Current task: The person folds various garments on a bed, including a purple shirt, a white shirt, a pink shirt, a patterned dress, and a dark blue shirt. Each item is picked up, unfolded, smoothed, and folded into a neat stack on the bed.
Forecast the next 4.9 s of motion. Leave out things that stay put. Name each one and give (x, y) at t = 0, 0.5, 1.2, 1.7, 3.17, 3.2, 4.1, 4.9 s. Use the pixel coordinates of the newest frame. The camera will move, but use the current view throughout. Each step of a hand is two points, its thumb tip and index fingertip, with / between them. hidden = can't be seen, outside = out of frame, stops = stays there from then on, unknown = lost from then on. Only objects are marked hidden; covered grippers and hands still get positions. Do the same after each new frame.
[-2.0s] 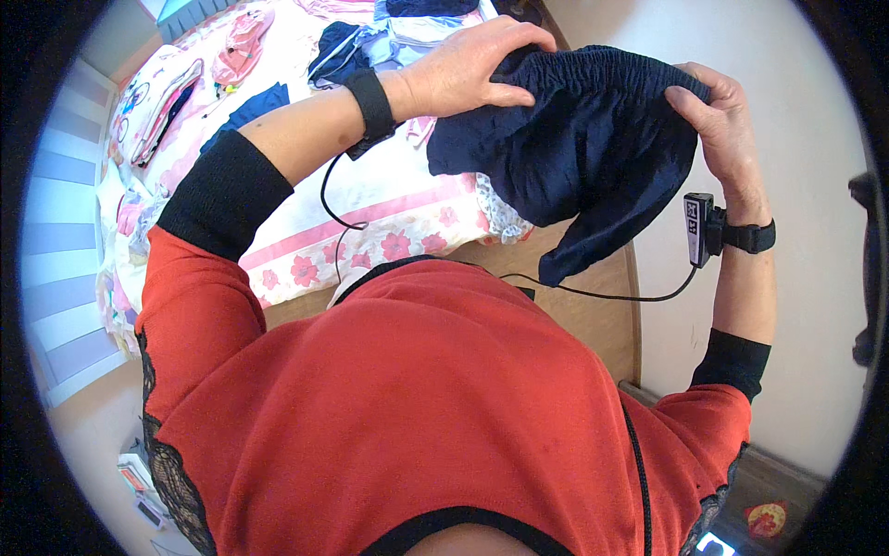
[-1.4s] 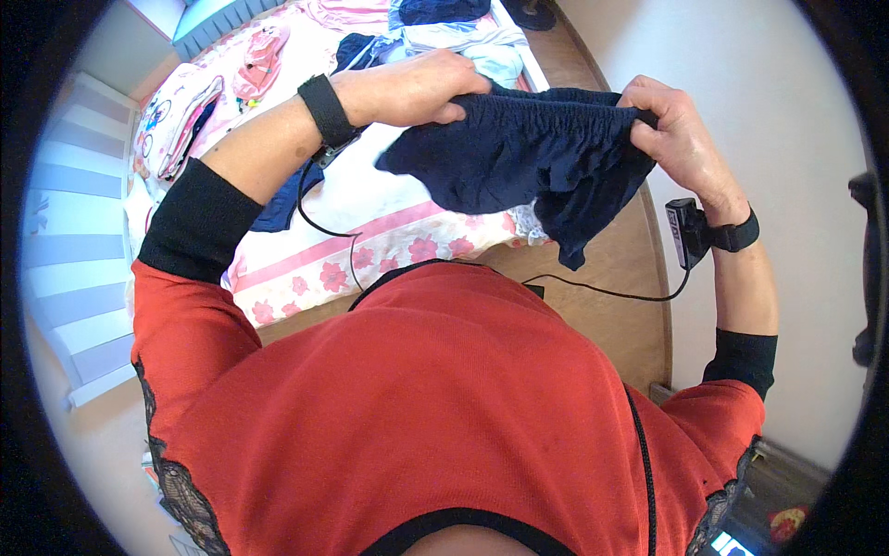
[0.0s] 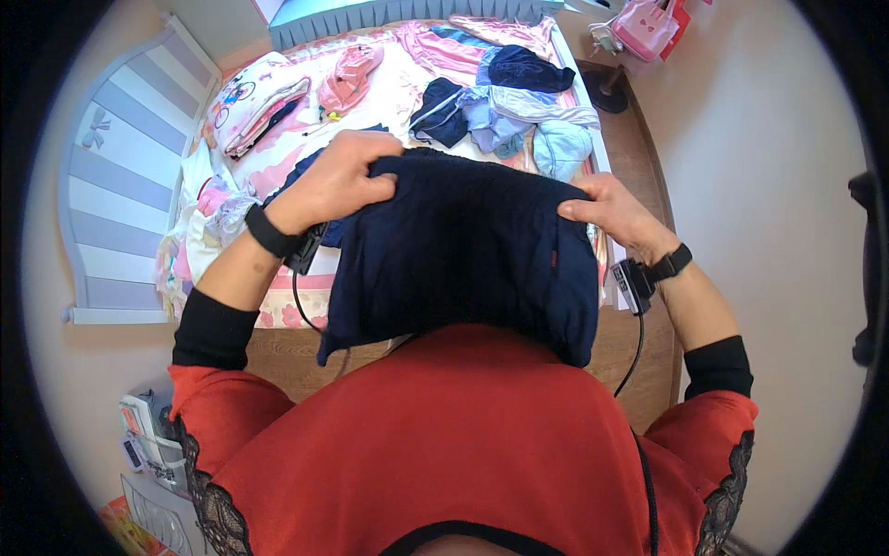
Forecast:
dark navy skirt with elastic waistband: (465, 243) (599, 20) (403, 213) (367, 95) (421, 235) (420, 234) (413, 231) (422, 239)
left hand: (378, 183)/(373, 170) (211, 8)/outside (328, 162)/(338, 142) (297, 130)/(300, 121) (362, 236)/(355, 240) (360, 236)/(356, 241) (332, 233)/(332, 239) (341, 273)/(339, 276)
right hand: (562, 212)/(572, 219) outside (480, 168)/(479, 149) (464, 105)/(458, 92) (475, 237)/(484, 240) (476, 236)/(484, 239) (475, 207)/(483, 208) (491, 239)/(497, 241)

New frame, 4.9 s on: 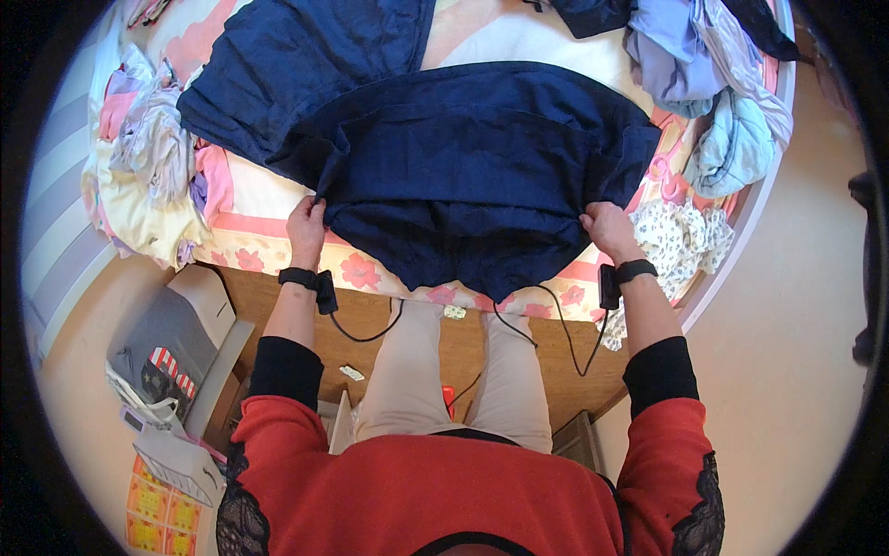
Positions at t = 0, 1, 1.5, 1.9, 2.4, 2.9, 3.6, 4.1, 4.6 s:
dark navy skirt with elastic waistband: (472, 170) (466, 159) (457, 163) (441, 167) (454, 237) (455, 139) (472, 147) (470, 141) (466, 148)
left hand: (322, 200)/(320, 199) (303, 116)/(295, 112) (308, 112)/(303, 100) (307, 113)/(300, 106) (237, 229)/(239, 222) (272, 76)/(278, 56) (425, 285)/(429, 269) (423, 271)/(431, 253) (432, 290)/(432, 277)
right hand: (583, 213)/(589, 217) (617, 118)/(622, 112) (612, 106)/(621, 100) (642, 164)/(648, 142) (683, 228)/(676, 218) (647, 87)/(650, 67) (500, 291)/(497, 271) (500, 271)/(490, 250) (494, 286)/(484, 265)

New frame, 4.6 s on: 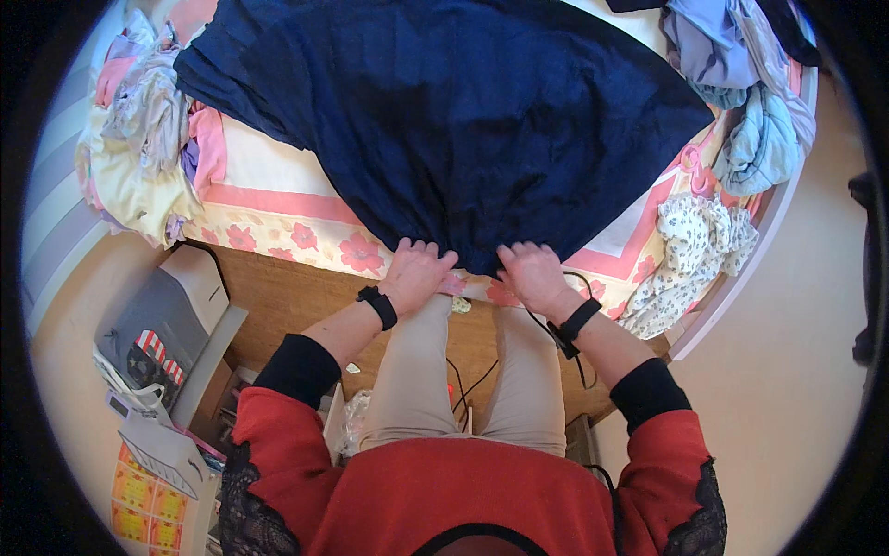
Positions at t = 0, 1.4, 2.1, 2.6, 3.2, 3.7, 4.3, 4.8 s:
dark navy skirt with elastic waistband: (486, 122) (503, 134) (507, 159) (489, 167) (492, 179) (500, 170) (496, 153) (498, 165)
left hand: (441, 277)/(442, 263) (463, 212)/(482, 175) (415, 246)/(428, 215) (403, 265)/(392, 247) (421, 277)/(417, 254) (438, 220)/(424, 220) (423, 220)/(409, 222) (529, 386)/(525, 392)
right hand: (511, 275)/(501, 252) (532, 220)/(515, 198) (556, 291)/(545, 259) (559, 249)/(564, 231) (558, 246)/(569, 257) (476, 314)/(462, 292) (511, 273)/(505, 262) (514, 209)/(512, 176)

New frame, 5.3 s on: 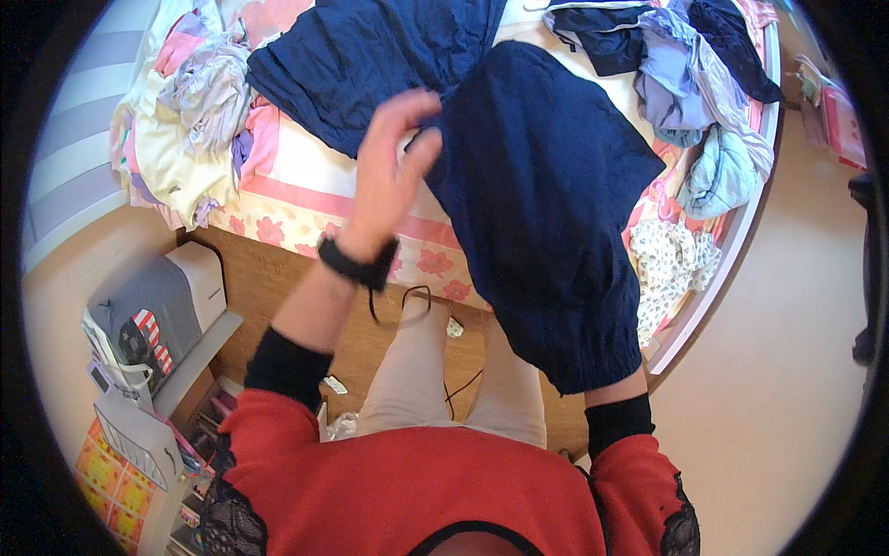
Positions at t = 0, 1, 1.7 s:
dark navy skirt with elastic waistband: (542, 202) (560, 252) (560, 281)
left hand: (436, 136)/(433, 105) (611, 428)/(631, 426) (577, 460)/(603, 459)
right hand: (579, 219)/(578, 194) (600, 238)/(602, 205) (639, 221)/(624, 175)

